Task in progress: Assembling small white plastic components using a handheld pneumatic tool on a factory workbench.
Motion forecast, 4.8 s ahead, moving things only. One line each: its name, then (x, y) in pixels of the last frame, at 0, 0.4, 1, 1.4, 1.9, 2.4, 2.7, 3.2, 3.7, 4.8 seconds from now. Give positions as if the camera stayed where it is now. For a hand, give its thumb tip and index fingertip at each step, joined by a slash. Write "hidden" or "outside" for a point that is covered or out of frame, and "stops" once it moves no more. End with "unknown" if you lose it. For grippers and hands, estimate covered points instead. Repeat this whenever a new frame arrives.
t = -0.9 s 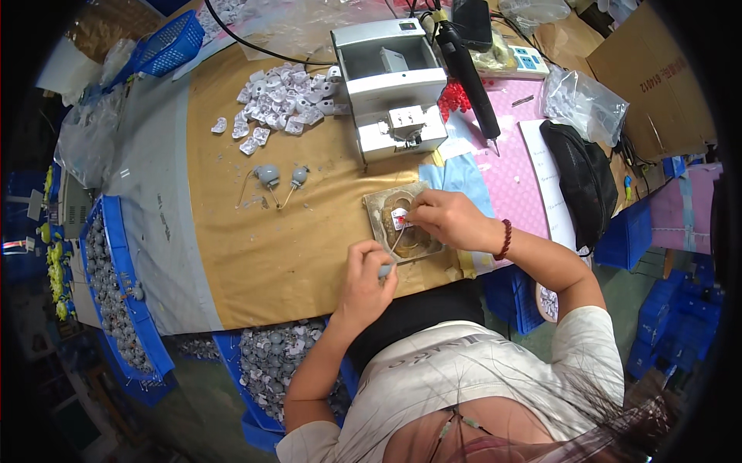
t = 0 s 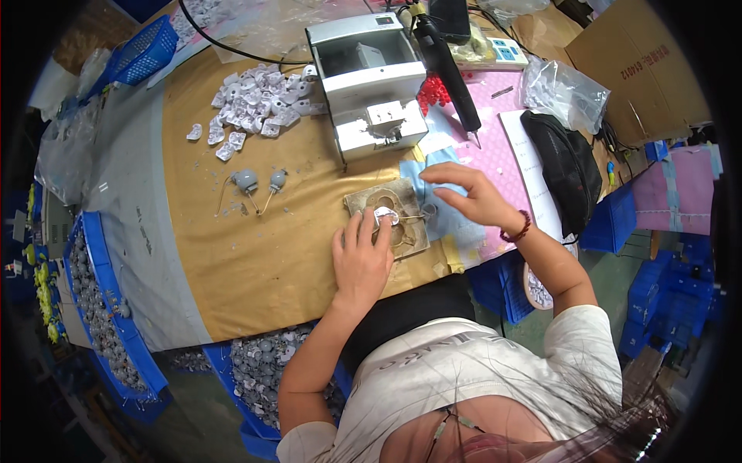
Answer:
black electric screwdriver: (449, 74) (449, 74) (449, 74) (449, 74) (461, 59) (415, 28) (395, 75) (474, 94) (514, 21) (419, 154)
gray plastic ball with cord: (428, 210) (435, 196) (392, 208) (387, 203) (387, 205) (387, 205) (387, 205) (387, 205) (387, 205) hidden
left hand: (380, 246)/(384, 220) (380, 246)/(386, 220) (383, 247)/(383, 227) (384, 229)/(382, 210) stops
right hand: (439, 200)/(423, 183) (429, 200)/(427, 185) (391, 221)/(398, 201) (384, 217)/(389, 185) (450, 84)/(469, 55) (358, 64)/(373, 42) (356, 132)/(360, 83) (389, 145)/(397, 78) (391, 57)/(415, 8) (374, 196)/(370, 145)

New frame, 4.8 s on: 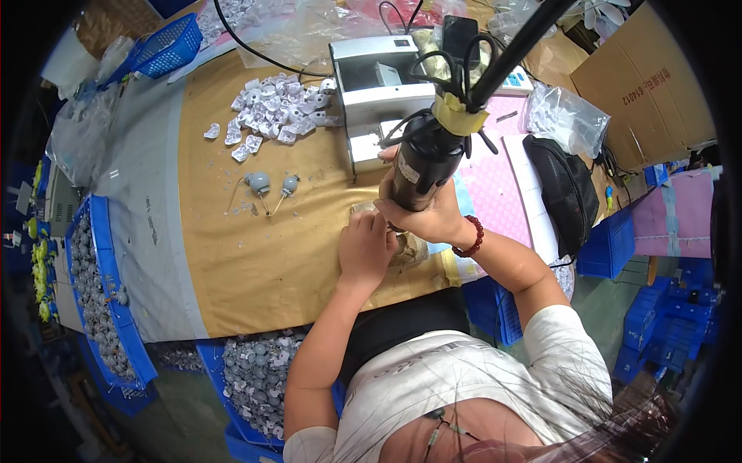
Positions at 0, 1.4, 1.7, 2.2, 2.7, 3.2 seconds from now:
black electric screwdriver: (427, 162) (477, 100) (481, 95) stops
gray plastic ball with cord: hidden (391, 216) (392, 224) (394, 224) (312, 352) hidden
small white plastic housing: hidden (390, 228) (390, 234) (389, 234) (301, 357) hidden
left hand: (387, 234)/(383, 217) (389, 234)/(382, 212) (390, 240)/(383, 224) (389, 236)/(385, 222) (310, 351)/(312, 333) (299, 139)/(294, 127)
right hand: (381, 203)/(382, 155) (436, 126)/(449, 111) (459, 158)/(462, 139) (389, 186)/(388, 188) (438, 146)/(439, 144) (435, 142)/(432, 135)

